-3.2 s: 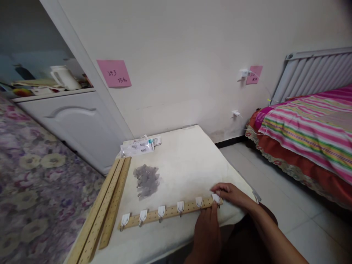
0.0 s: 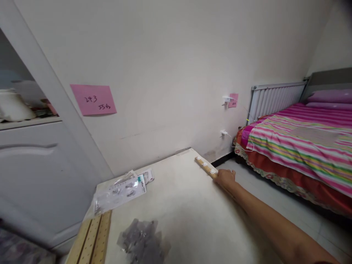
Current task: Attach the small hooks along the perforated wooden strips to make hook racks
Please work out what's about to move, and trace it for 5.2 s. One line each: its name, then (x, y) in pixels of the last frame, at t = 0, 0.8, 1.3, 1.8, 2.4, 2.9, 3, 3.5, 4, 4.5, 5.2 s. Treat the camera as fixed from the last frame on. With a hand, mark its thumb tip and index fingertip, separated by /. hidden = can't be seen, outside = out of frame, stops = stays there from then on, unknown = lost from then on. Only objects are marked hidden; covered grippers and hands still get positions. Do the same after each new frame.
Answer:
wooden strip with six hooks: (216, 175) (229, 190) stops
perforated wooden strip: (101, 242) (101, 242) (101, 242) (101, 242) outside outside outside outside outside outside outside
right hand: (218, 179)/(219, 177) (220, 169)/(223, 168) outside outside outside outside outside outside outside outside outside

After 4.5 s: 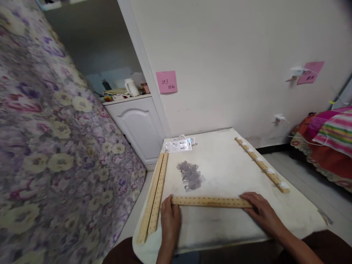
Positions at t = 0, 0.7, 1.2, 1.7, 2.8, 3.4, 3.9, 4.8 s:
perforated wooden strip: (212, 202) (214, 209) (219, 210) (220, 209) (224, 211) stops
small clear adhesive hook: hidden hidden hidden (194, 182) (182, 210) (183, 218) (179, 217) (178, 214)
left hand: (175, 204)/(172, 195) (174, 216)/(172, 207) (174, 220)/(173, 210) (174, 219)/(172, 209) (178, 222)/(179, 218) (177, 211)/(182, 208) (175, 215)/(174, 219) (171, 226)/(173, 232)
right hand: (245, 207)/(240, 197) (250, 210)/(244, 202) (206, 191)/(203, 187) (196, 181)/(194, 181) (185, 206)/(185, 205) (188, 210)/(183, 207) (184, 213)/(184, 212) (180, 205)/(175, 207)

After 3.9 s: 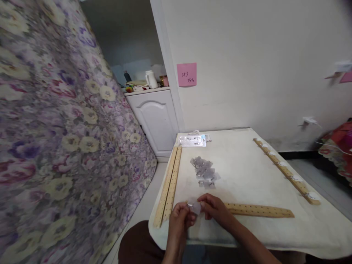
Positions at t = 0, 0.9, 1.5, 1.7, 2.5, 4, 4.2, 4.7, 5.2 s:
small clear adhesive hook: (194, 208) (184, 202) (182, 196) (182, 194) (182, 193) (186, 192) stops
left hand: (191, 205)/(189, 209) (186, 215)/(188, 221) (188, 214)/(189, 210) (188, 213)/(191, 211) (188, 212)/(191, 210) (189, 210)/(191, 210) (190, 210)/(192, 210) (190, 210)/(192, 211) (189, 210)/(191, 213)
right hand: (200, 205)/(199, 204) (194, 197)/(189, 198) (194, 196)/(189, 197) (194, 196)/(189, 197) (194, 198)/(189, 197) (194, 203)/(190, 196) stops

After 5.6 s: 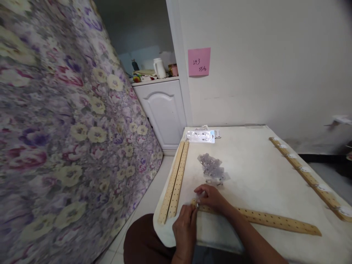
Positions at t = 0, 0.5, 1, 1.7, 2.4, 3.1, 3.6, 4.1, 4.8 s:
perforated wooden strip: (254, 216) (254, 216) (251, 216) (237, 206) (239, 208) stops
small clear adhesive hook: (198, 200) (197, 201) (190, 191) stops
small clear adhesive hook: hidden hidden (218, 185) (218, 185) (220, 183) (216, 214) (215, 213) (213, 218) (202, 201)
left hand: (195, 211)/(196, 213) (195, 212)/(195, 210) (193, 216)/(194, 225) (194, 216)/(194, 225) (194, 216)/(195, 224) (211, 211)/(214, 223) (213, 215)/(213, 220) (209, 216)/(211, 216) (198, 214)/(201, 210)
right hand: (200, 203)/(196, 193) (206, 198)/(202, 191) (241, 220)/(234, 211) (228, 208)/(223, 199) (225, 186)/(222, 187) (224, 210)/(218, 213) (223, 211)/(219, 211) (225, 207)/(220, 201) (204, 191)/(202, 192)

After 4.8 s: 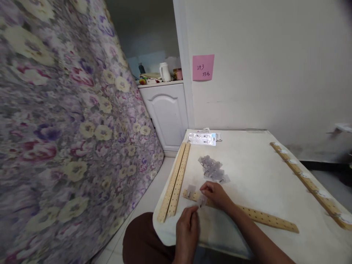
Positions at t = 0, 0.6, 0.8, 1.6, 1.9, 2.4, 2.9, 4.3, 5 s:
left hand: (197, 213)/(200, 209) (198, 219)/(202, 205) (199, 216)/(202, 204) (203, 205)/(204, 200) (202, 204)/(203, 200) (200, 205)/(202, 200) (199, 205)/(201, 201) (197, 214)/(201, 201) (198, 214)/(202, 202)

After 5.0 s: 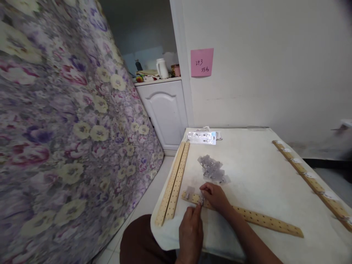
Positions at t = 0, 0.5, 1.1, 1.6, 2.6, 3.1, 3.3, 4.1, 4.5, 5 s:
left hand: (197, 218)/(201, 204) (197, 217)/(201, 203) (199, 206)/(202, 205) (199, 206)/(202, 209) (198, 213)/(202, 203) stops
right hand: (204, 191)/(201, 191) (203, 197)/(201, 190) (203, 196)/(201, 190) (204, 197)/(202, 191) (203, 194)/(202, 189) (203, 196)/(202, 190) (202, 195)/(201, 189) (235, 217)/(232, 209) (231, 219)/(230, 211) (216, 187)/(213, 180)

